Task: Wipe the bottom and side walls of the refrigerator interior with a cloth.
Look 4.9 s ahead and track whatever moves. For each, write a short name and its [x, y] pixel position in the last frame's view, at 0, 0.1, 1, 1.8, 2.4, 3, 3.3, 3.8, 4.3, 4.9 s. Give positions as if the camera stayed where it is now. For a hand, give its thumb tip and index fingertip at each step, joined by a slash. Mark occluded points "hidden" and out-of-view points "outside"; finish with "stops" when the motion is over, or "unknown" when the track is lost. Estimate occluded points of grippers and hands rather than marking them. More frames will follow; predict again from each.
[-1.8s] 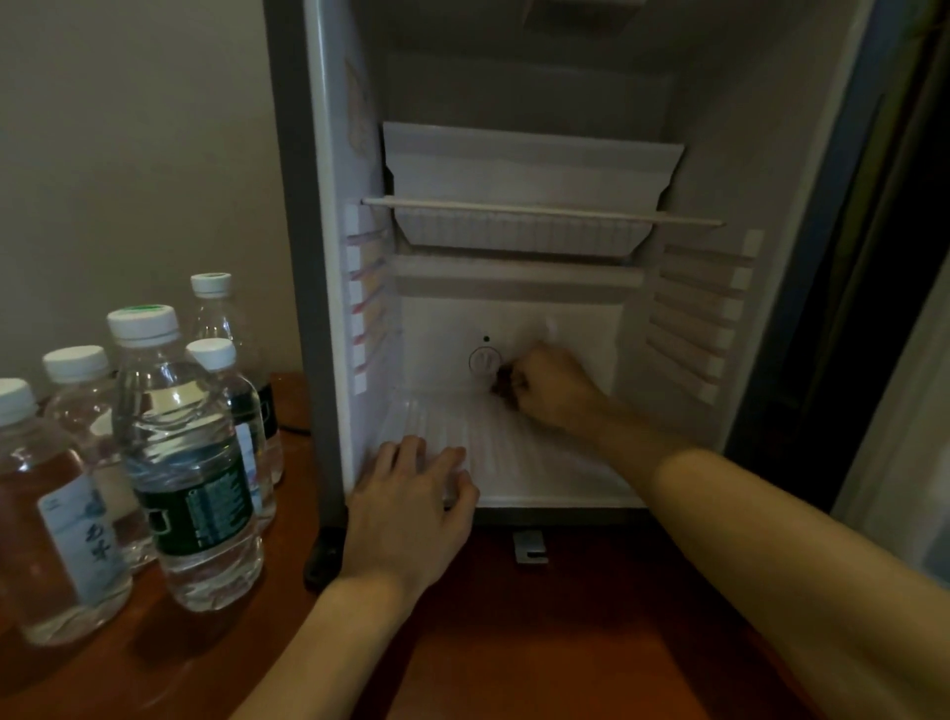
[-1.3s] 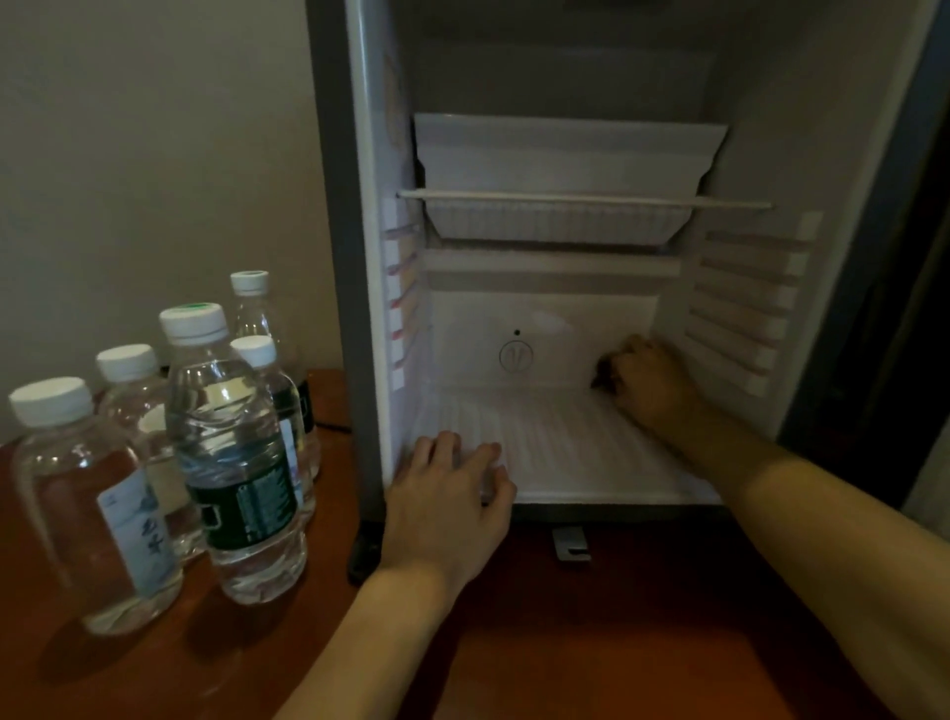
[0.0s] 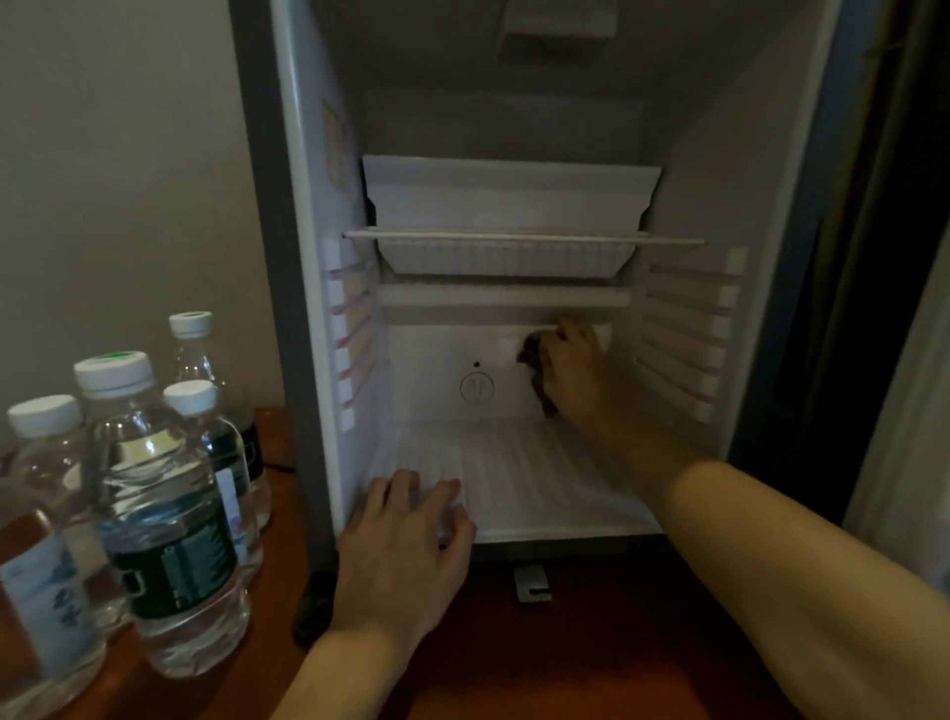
dark cleaning cloth: [537, 365] [537, 384] [511, 402] [499, 390] [480, 371] [492, 392] [415, 354] [406, 399] [395, 408] [402, 409]
right hand: [555, 366]/[546, 350] [553, 391]/[549, 379] [521, 415]/[518, 403] [512, 400]/[509, 387] [495, 383]/[492, 354] [507, 397]/[503, 391] [434, 372]/[432, 351] [416, 394]/[409, 386] [397, 413]/[390, 397] [412, 414]/[407, 405]

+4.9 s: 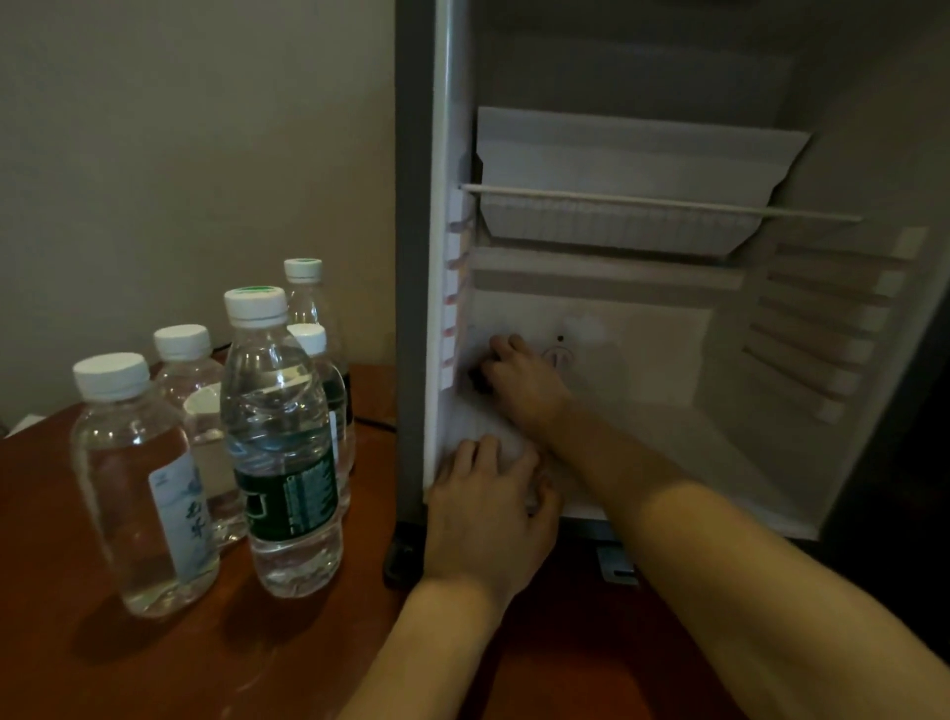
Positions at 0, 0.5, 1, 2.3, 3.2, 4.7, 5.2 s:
dark cleaning cloth: [481, 376] [507, 342] [525, 342] [599, 382] [626, 379] [559, 364] [528, 379]
right hand: [491, 382]/[485, 372] [530, 364]/[519, 344] [547, 352]/[539, 334] [618, 400]/[613, 386] [642, 382]/[638, 372] [572, 360]/[561, 350] [533, 396]/[528, 368]

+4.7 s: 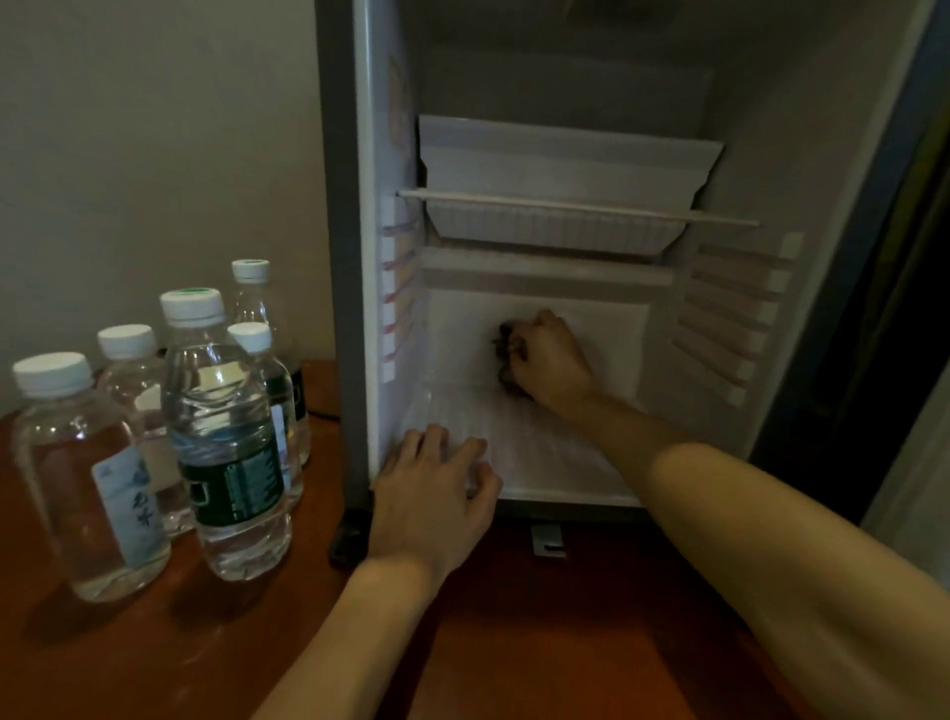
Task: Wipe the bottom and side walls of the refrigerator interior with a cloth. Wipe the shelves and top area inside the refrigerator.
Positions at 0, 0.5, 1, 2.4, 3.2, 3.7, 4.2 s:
dark cleaning cloth: [508, 358] [479, 373] [589, 314] [541, 288] [559, 267] [524, 265] hidden
left hand: [482, 465]/[476, 445] [478, 464]/[475, 445] [483, 464]/[476, 445] [511, 261]/[513, 212] [493, 228]/[502, 176] stops
right hand: [519, 355]/[509, 345] [483, 389]/[480, 363] [605, 331]/[604, 313] [554, 305]/[542, 280] [594, 286]/[573, 255] [558, 306]/[544, 271] [473, 293]/[477, 276]

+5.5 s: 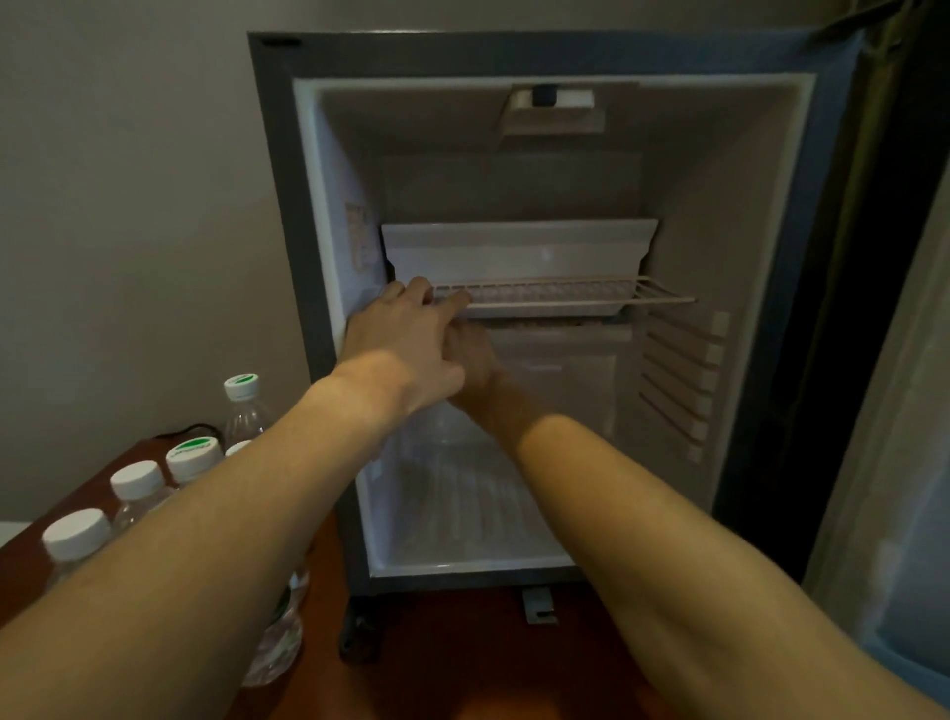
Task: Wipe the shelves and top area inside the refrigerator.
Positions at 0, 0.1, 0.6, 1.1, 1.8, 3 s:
dark cleaning cloth: hidden [446, 341] [575, 335] [451, 340] [519, 348] hidden
right hand: [442, 386]/[437, 349] [465, 358]/[460, 334] [600, 341]/[591, 316] [477, 370]/[472, 342] [535, 356]/[521, 324] [464, 367]/[457, 340]

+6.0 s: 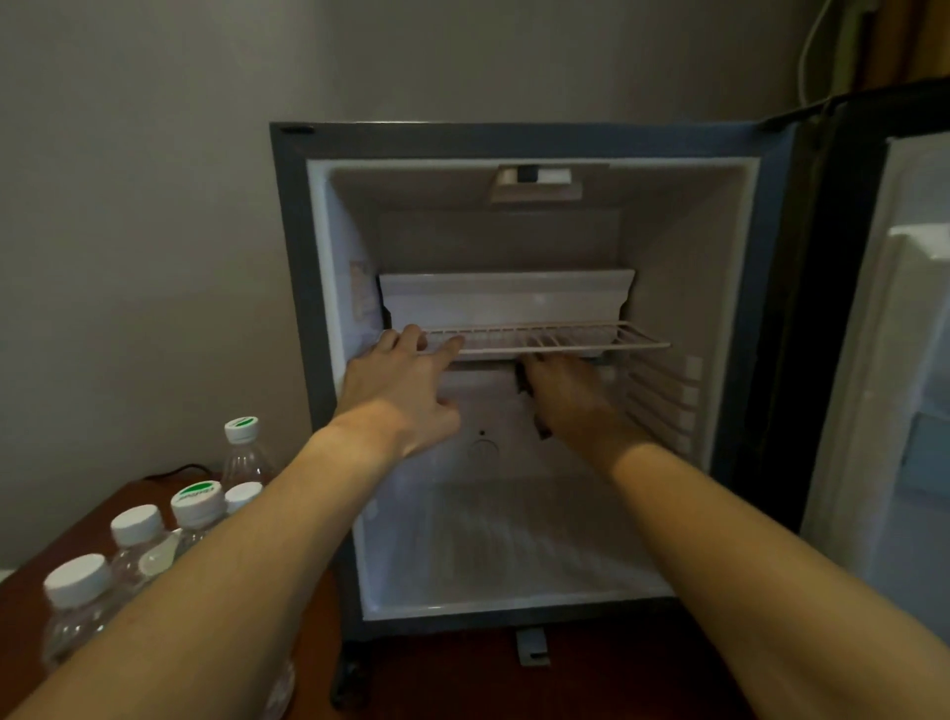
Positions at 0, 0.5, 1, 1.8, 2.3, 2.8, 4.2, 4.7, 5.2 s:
dark cleaning cloth: [528, 390] [534, 381] [547, 387] [569, 396] [506, 417] [441, 439] [425, 455] [581, 411] [464, 430]
right hand: [550, 392]/[536, 361] [552, 388]/[543, 367] [433, 381]/[429, 358] [574, 381]/[569, 360] [429, 399]/[421, 370] [443, 417]/[435, 367] [410, 405]/[399, 377] [585, 397]/[574, 361] [465, 419]/[462, 379]

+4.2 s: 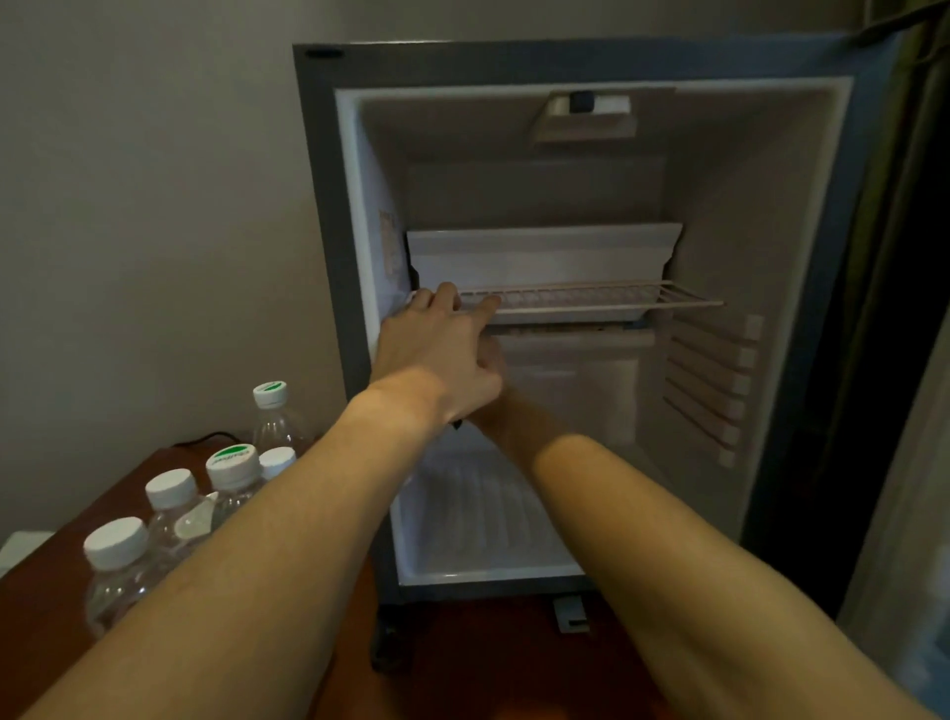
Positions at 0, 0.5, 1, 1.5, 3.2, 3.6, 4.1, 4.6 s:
dark cleaning cloth: [459, 422] [617, 378] [494, 397] [464, 418] [470, 417] [616, 381] [613, 416] [657, 418]
left hand: [486, 354]/[493, 280] [489, 350]/[490, 279] [487, 351]/[488, 277] [485, 358]/[491, 277] [484, 350]/[491, 278] [486, 352]/[492, 278] [493, 366]/[477, 281] [493, 398]/[460, 336]
right hand: [443, 369]/[430, 340] [622, 363]/[611, 325] [496, 385]/[491, 345] [472, 377]/[469, 348] [471, 430]/[470, 383] [631, 398]/[619, 335] [639, 419]/[626, 378] [670, 402]/[651, 331]

